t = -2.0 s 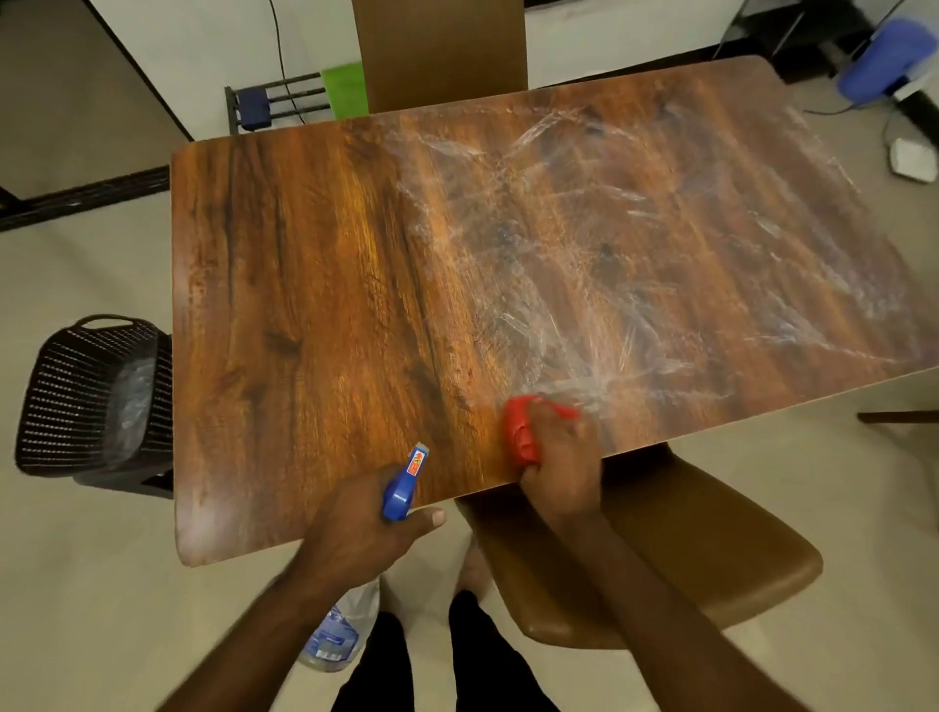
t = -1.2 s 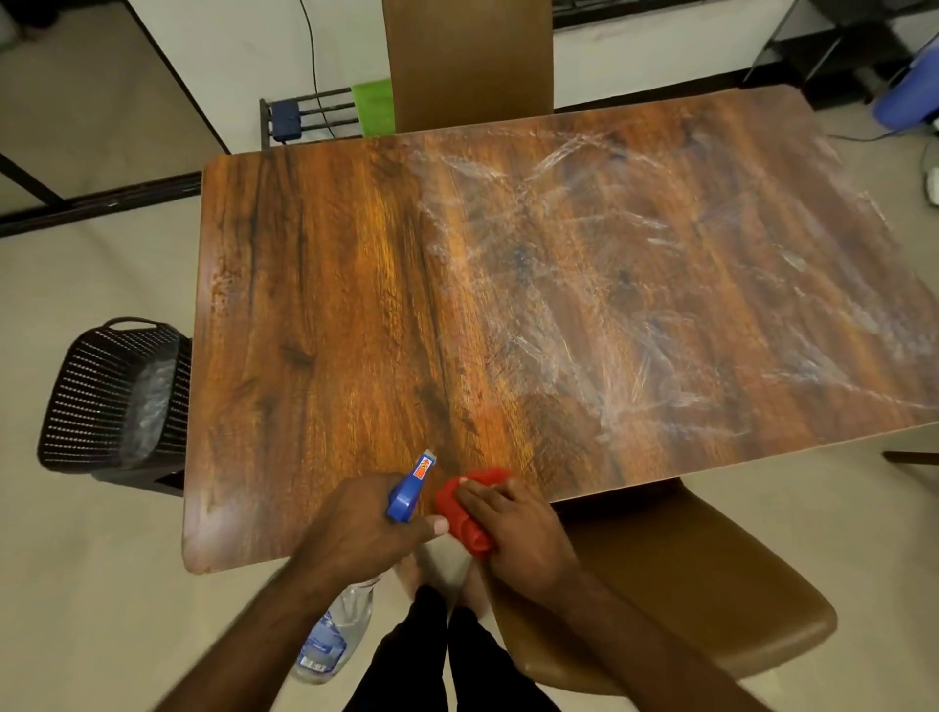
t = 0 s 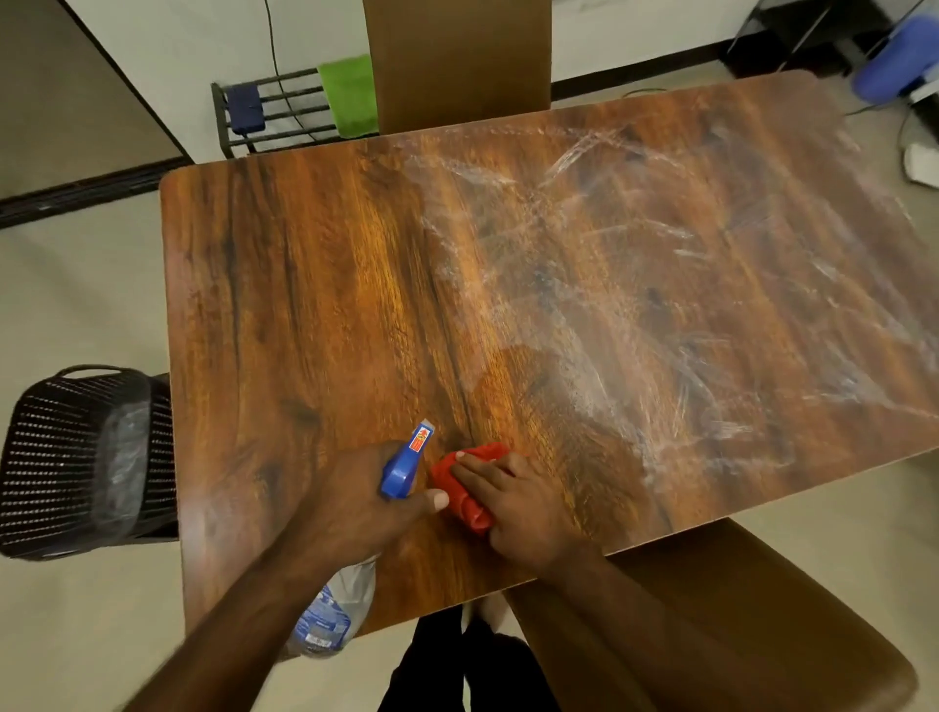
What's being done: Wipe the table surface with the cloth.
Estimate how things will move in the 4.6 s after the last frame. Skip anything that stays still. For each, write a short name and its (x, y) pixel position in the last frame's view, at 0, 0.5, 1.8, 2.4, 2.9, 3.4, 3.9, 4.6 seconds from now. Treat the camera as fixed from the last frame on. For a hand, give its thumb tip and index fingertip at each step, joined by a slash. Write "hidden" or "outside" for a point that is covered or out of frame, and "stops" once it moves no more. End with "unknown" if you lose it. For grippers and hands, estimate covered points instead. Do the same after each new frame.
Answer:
red cloth: (464, 486) (476, 317) (510, 248) (444, 240) (428, 355) (453, 263) (416, 235) (372, 150)
clear spray bottle with blue trigger head: (354, 565) (337, 496) (339, 399) (328, 345) (300, 346) (299, 295) (294, 255) (314, 213)
left hand: (451, 488)/(406, 492) (429, 421)/(389, 425) (426, 339)/(384, 346) (412, 276)/(363, 288) (400, 285)/(346, 290) (380, 240)/(349, 249) (360, 205)/(334, 219) (366, 161)/(349, 173)
right hand: (485, 529)/(454, 463) (487, 341)/(480, 287) (514, 271)/(519, 220) (460, 270)/(446, 215) (446, 385)/(422, 327) (464, 292)/(462, 235) (430, 262)/(416, 206) (373, 173)/(386, 118)

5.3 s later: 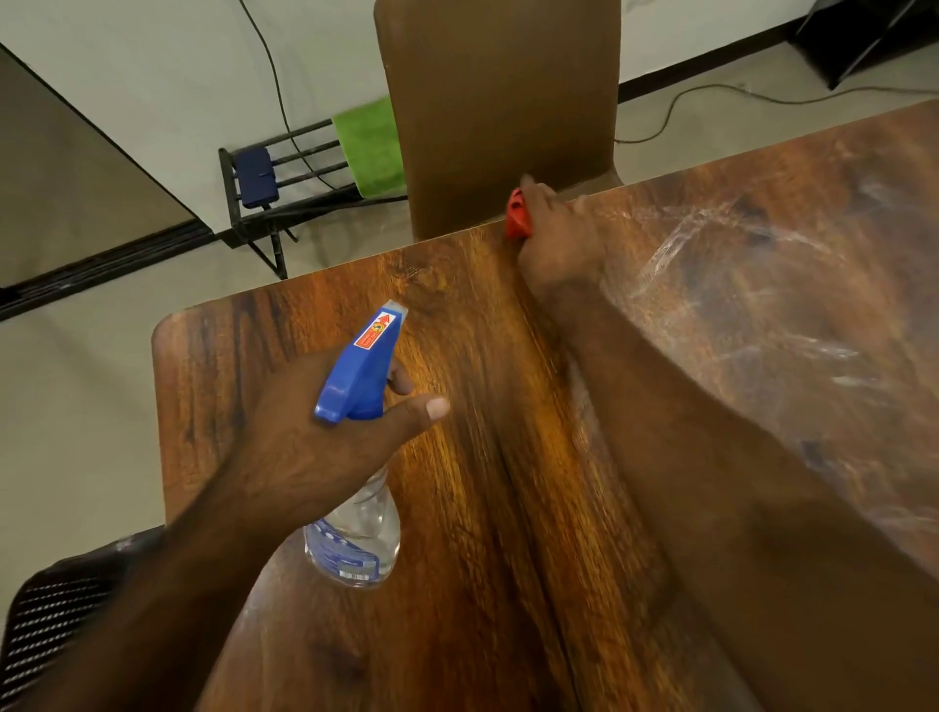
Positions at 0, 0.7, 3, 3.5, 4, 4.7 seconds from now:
red cloth: (518, 216) (498, 334) hidden hidden outside outside
clear spray bottle with blue trigger head: (358, 490) (394, 543) outside outside outside outside
left hand: (436, 395)/(406, 387) (490, 447)/(454, 420) outside unknown
right hand: (521, 246)/(534, 175) (485, 364)/(504, 300) unknown

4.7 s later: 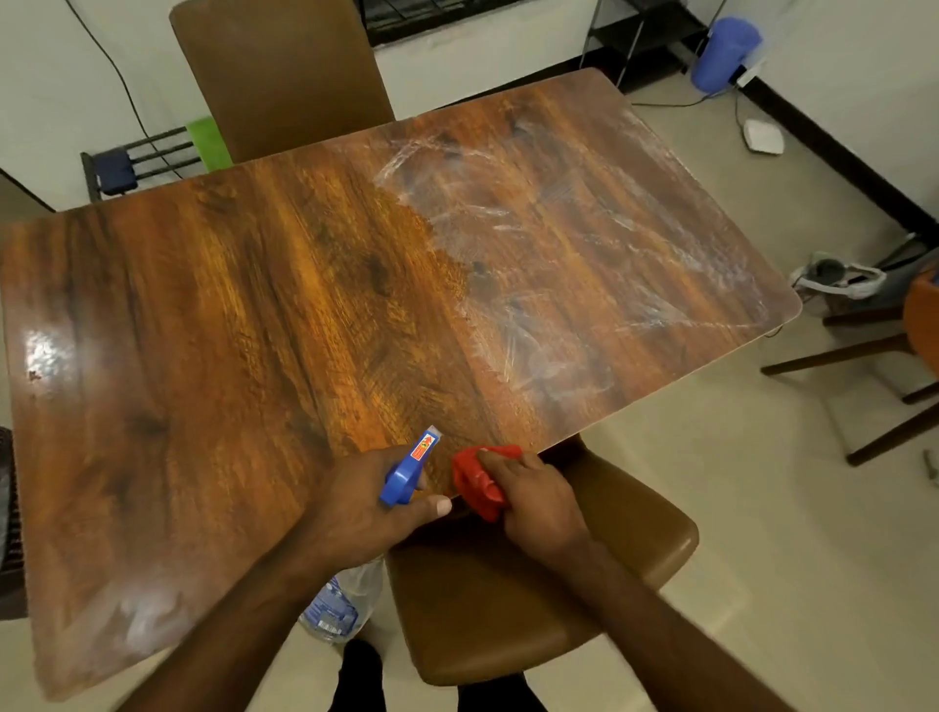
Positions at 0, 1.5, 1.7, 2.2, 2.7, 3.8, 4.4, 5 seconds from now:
red cloth: (478, 480) (579, 360) (483, 409) (494, 391) (483, 324) (522, 379) (574, 409) (646, 386)
clear spray bottle with blue trigger head: (359, 561) (415, 504) (410, 491) (388, 459) (414, 439) (500, 434) (530, 429) (578, 434)
left hand: (452, 500)/(416, 492) (487, 441)/(448, 444) (484, 429)/(449, 430) (471, 396)/(427, 408) (477, 375)/(442, 382) (549, 371)/(518, 381) (588, 372)/(544, 384) (644, 388)/(604, 391)
right hand: (500, 506)/(481, 443) (582, 392)/(600, 332) (492, 441)/(488, 379) (507, 425)/(501, 361) (496, 350)/(488, 300) (537, 405)/(522, 350) (601, 439)/(569, 383) (670, 410)/(643, 365)

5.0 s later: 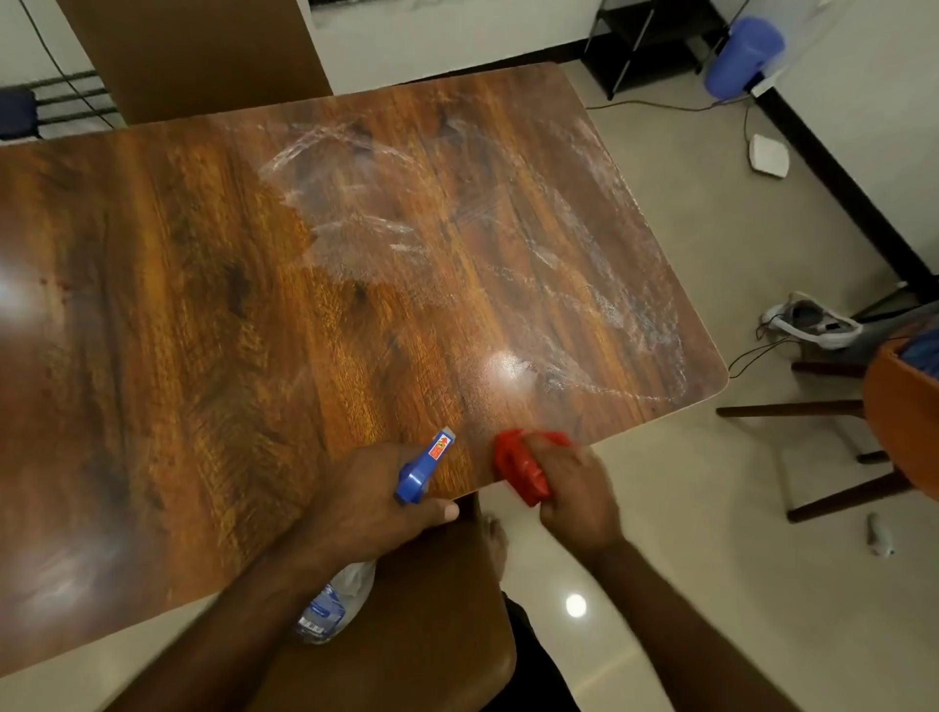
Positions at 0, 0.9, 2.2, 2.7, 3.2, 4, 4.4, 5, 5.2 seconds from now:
red cloth: (521, 462) (485, 436) (635, 406) (658, 427) (689, 346) (637, 337) (656, 298) (629, 247) (567, 272)
clear spray bottle with blue trigger head: (355, 561) (475, 530) (587, 495) (619, 499) (615, 484) (575, 422) (552, 403) (513, 394) (516, 392)
left hand: (461, 504)/(412, 501) (541, 469)/(514, 465) (645, 439)/(596, 445) (680, 449)/(631, 446) (683, 424)/(624, 427) (641, 373)/(607, 369) (618, 354)/(586, 352) (565, 338)/(533, 346) (568, 328)/(527, 346)
right hand: (541, 495)/(523, 437) (494, 479)/(488, 417) (658, 438)/(637, 384) (690, 467)/(657, 405) (704, 383)/(700, 326) (645, 385)/(629, 325) (675, 331)/(659, 282) (642, 277)/(641, 221) (573, 303)/(572, 247)

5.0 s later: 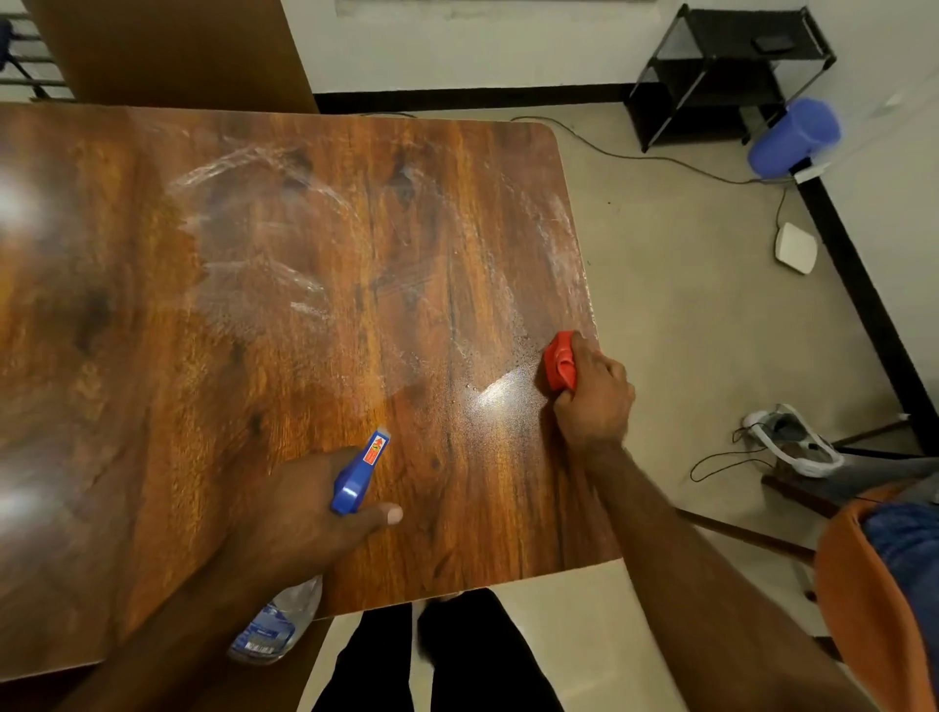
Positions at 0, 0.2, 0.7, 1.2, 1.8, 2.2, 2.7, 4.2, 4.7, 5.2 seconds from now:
red cloth: (562, 363) (478, 381) (526, 348) (242, 406) (316, 330) (496, 313) (556, 347) (378, 269) (320, 310) (235, 348)
clear spray bottle with blue trigger head: (299, 575) (292, 583) (272, 588) (203, 607) (165, 574) (281, 507) (420, 478) (276, 427) (196, 430) (121, 477)
left hand: (402, 503)/(359, 504) (392, 504)/(351, 504) (371, 502)/(330, 505) (297, 491)/(252, 495) (228, 461)/(192, 483) (347, 420)/(308, 430) (475, 406)/(440, 410) (349, 349)/(309, 369) (268, 341)/(219, 366) (202, 375)/(162, 399)
right hand: (568, 401)/(583, 337) (477, 417)/(491, 353) (522, 374)/(555, 325) (244, 442)/(240, 371) (315, 355)/(317, 293) (497, 340)/(515, 287) (573, 383)/(557, 324) (384, 295)/(389, 233) (339, 339)/(311, 280) (267, 380)/(215, 324)

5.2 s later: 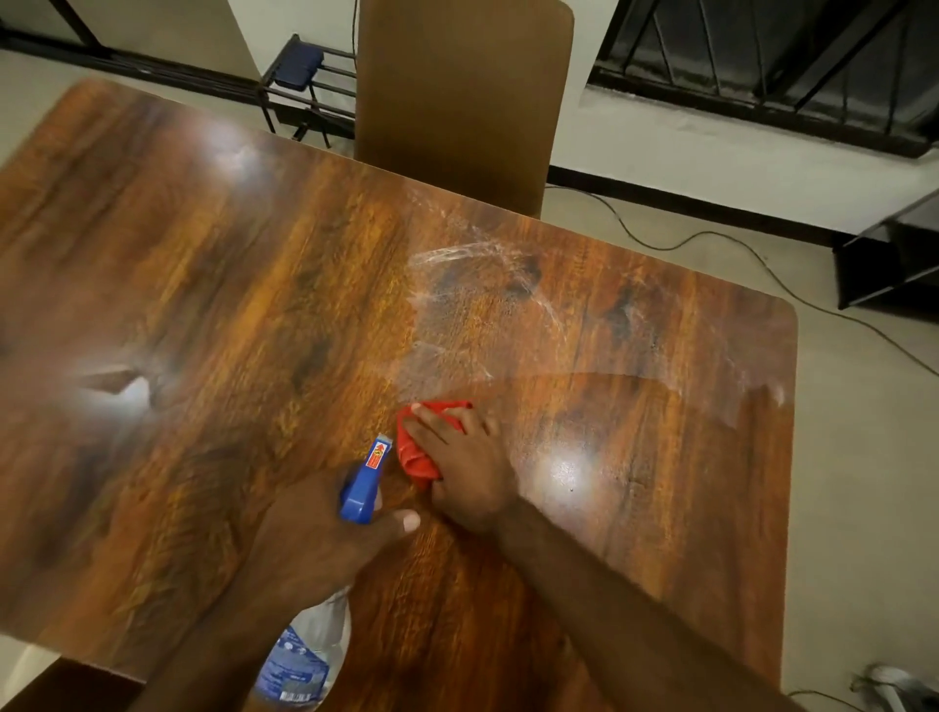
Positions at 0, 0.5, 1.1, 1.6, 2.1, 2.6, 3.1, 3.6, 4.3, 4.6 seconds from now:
red cloth: (420, 439) (378, 418) (403, 340) (459, 349) (526, 363) (548, 405) (596, 448) (664, 454) (755, 486) (765, 414)
clear spray bottle with blue trigger head: (323, 598) (298, 585) (312, 545) (342, 529) (392, 539) (454, 547) (520, 576) (715, 649) outside outside
left hand: (418, 512)/(372, 513) (381, 488)/(337, 500) (383, 460)/(346, 474) (416, 445)/(377, 456) (475, 462)/(430, 466) (539, 477)/(491, 478) (609, 504)/(557, 494) (804, 577)/(703, 558) outside outside/(892, 711)
right hand: (435, 481)/(412, 410) (391, 449)/(368, 384) (402, 365)/(405, 303) (468, 368)/(461, 312) (531, 389)/(531, 323) (559, 436)/(547, 371) (610, 484)/(588, 418) (682, 494)/(660, 429) (792, 528)/(740, 463) (792, 449)/(761, 388)

